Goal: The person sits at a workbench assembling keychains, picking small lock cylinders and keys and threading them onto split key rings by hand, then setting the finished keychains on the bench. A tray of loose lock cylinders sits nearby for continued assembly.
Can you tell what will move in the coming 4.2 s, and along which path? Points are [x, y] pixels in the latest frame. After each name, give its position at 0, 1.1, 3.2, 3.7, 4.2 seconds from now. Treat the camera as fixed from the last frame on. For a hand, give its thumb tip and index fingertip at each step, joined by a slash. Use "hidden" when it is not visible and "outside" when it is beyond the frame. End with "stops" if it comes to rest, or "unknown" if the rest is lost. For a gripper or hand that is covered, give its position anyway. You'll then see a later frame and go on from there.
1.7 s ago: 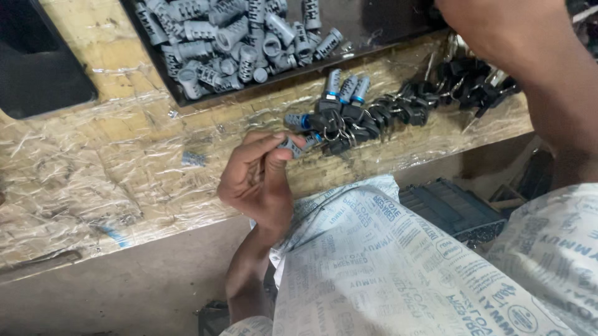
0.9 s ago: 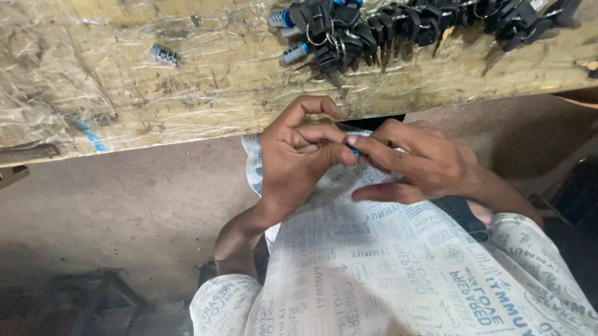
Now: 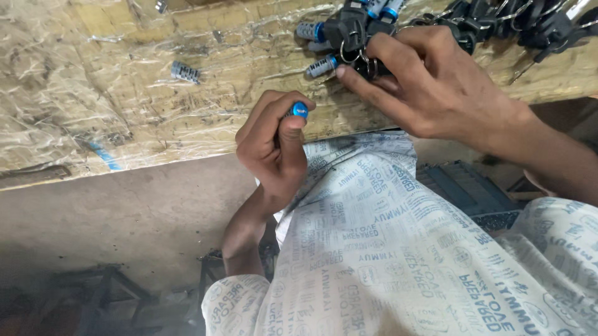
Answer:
bunch of black keys with lock cylinders: [355, 35] [392, 55] [374, 34] stops
grey lock cylinder: [297, 113] [308, 94] hidden hidden hidden
blue cylinder cap: [300, 110] [312, 93] hidden hidden hidden
left hand: [299, 112]/[306, 100] [317, 90]/[312, 76] [326, 63]/[323, 55] [333, 67]/[328, 67] [318, 68]/[326, 72]
right hand: [385, 77]/[349, 72] [349, 81]/[364, 69] unknown

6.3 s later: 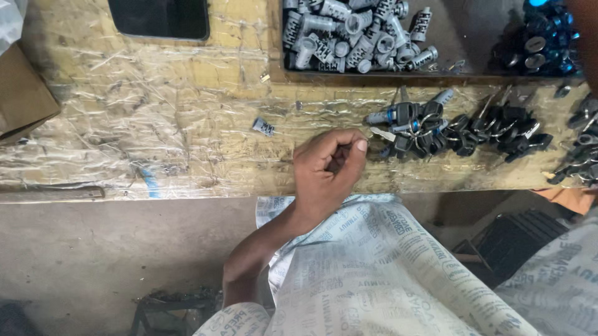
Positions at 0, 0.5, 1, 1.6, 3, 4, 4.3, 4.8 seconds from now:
grey lock cylinder: hidden hidden hidden hidden hidden [413, 178] [413, 190] [416, 191]
tiny metal lock shutter: hidden hidden hidden [409, 182] [353, 141] hidden hidden hidden
left hand: [364, 145]/[364, 144] [357, 139]/[358, 139] [347, 134]/[353, 134] [394, 176]/[401, 175] [344, 143]/[355, 144] [399, 183]/[398, 189] [404, 193]/[402, 197] [406, 192]/[405, 195]

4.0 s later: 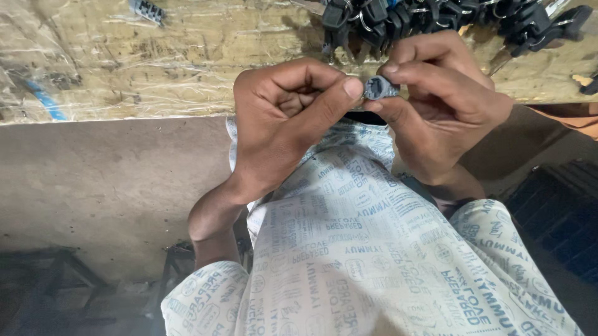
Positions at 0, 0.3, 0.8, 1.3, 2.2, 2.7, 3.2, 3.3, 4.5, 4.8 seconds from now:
bunch of black keys with lock cylinders: [360, 21] [360, 21] [360, 21] [360, 21] [360, 21] [360, 21] [360, 21] [360, 21] outside outside
grey lock cylinder: [379, 89] [383, 106] [386, 105] [375, 101] [295, 55] [264, 19] [294, 27] [360, 78] [257, 40] [310, 33]
blue cylinder cap: hidden hidden hidden hidden hidden hidden hidden [368, 77] [264, 40] [318, 34]
left hand: [352, 91]/[355, 101] [358, 103]/[358, 111] [358, 100]/[359, 106] [354, 98]/[349, 106] [285, 61]/[280, 56] [268, 35]/[259, 27] [298, 49]/[293, 32] [333, 95]/[346, 82] [278, 58]/[269, 34] [331, 58]/[327, 31]
right hand: [370, 102]/[389, 69] [378, 112]/[404, 95] [383, 114]/[403, 94] [360, 114]/[393, 98] outside unknown

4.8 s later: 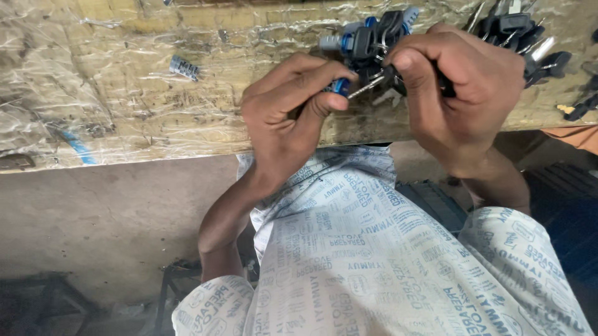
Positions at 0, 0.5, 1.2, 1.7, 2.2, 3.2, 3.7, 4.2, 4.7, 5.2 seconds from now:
bunch of black keys with lock cylinders: [377, 49] [378, 68] [373, 73] stops
grey lock cylinder: [335, 88] [325, 99] [324, 96] [338, 93] stops
blue cylinder cap: [341, 87] [329, 98] [341, 97] [350, 96] stops
tiny metal lock shutter: hidden hidden hidden hidden hidden hidden [336, 141] [322, 162] [281, 116] [276, 114]
left hand: [347, 100]/[342, 76] [330, 102]/[330, 85] [334, 109]/[344, 90] [300, 92]/[302, 86] [341, 139]/[347, 126] [300, 123]/[305, 125] [330, 149]/[324, 141] [323, 165]/[317, 158] [273, 121]/[281, 120] [262, 117]/[280, 119]
right hand: [400, 54]/[398, 58] [348, 86]/[375, 68] [430, 23]/[405, 7] [397, 24]/outside [350, 145]/[344, 136] [364, 83]/[366, 84] [350, 135]/[353, 133] [325, 150]/[338, 138] [324, 58]/[298, 48] [305, 108]/[289, 99]

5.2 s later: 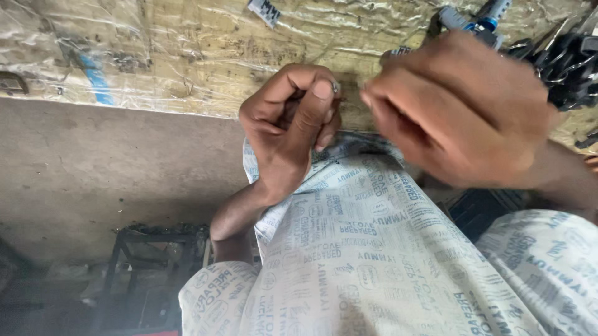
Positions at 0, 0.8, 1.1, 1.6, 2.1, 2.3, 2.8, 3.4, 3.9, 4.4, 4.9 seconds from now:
grey lock cylinder: hidden hidden hidden hidden hidden [474, 109] [445, 125] [424, 127] [434, 121] [414, 111] [398, 137]
tiny metal lock shutter: [335, 88] [400, 136] [409, 133] [424, 127] [440, 121] [447, 118] hidden hidden hidden hidden hidden
left hand: [322, 88]/[336, 94] [377, 136]/[387, 136] [390, 119]/[392, 115] [377, 69]/[381, 70] [382, 72]/[392, 78] [429, 105]/[438, 119] [434, 121]/[422, 141] [428, 119]/[415, 129] [422, 107]/[416, 113] [407, 105]/[398, 108] [409, 152]/[399, 111]
right hand: [376, 87]/[374, 74] [397, 141]/[425, 146] [413, 124]/[429, 115] [478, 17]/[476, 13] outside [488, 103]/[503, 84] [436, 127]/[458, 107] [453, 124]/[442, 98] [443, 124]/[450, 102] [439, 114]/[434, 94] [412, 131]/[432, 107]

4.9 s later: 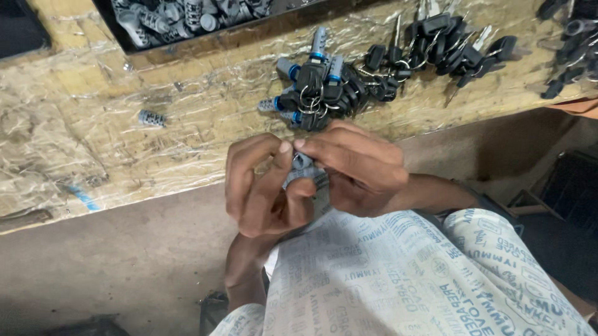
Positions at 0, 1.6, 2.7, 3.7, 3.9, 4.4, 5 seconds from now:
bunch of black keys with lock cylinders: [315, 93] [315, 93] [315, 93] [316, 93] [320, 95] [317, 89] [354, 98]
grey lock cylinder: [302, 164] [288, 142] [314, 174] [268, 147] [267, 141] [267, 132] [264, 137]
blue cylinder cap: hidden hidden [319, 171] [271, 143] [270, 139] [270, 129] [267, 134]
left hand: [317, 173]/[291, 144] [285, 137]/[282, 127] [323, 171]/[326, 158] [263, 151]/[281, 133] [260, 149]/[280, 129] [262, 136]/[277, 122] [263, 142]/[275, 127]
right hand: [329, 152]/[304, 134] [353, 72]/[348, 74] [325, 186]/[332, 167] [348, 128]/[331, 112] [361, 106]/[355, 100] [339, 112]/[323, 97] [418, 77]/[408, 77]

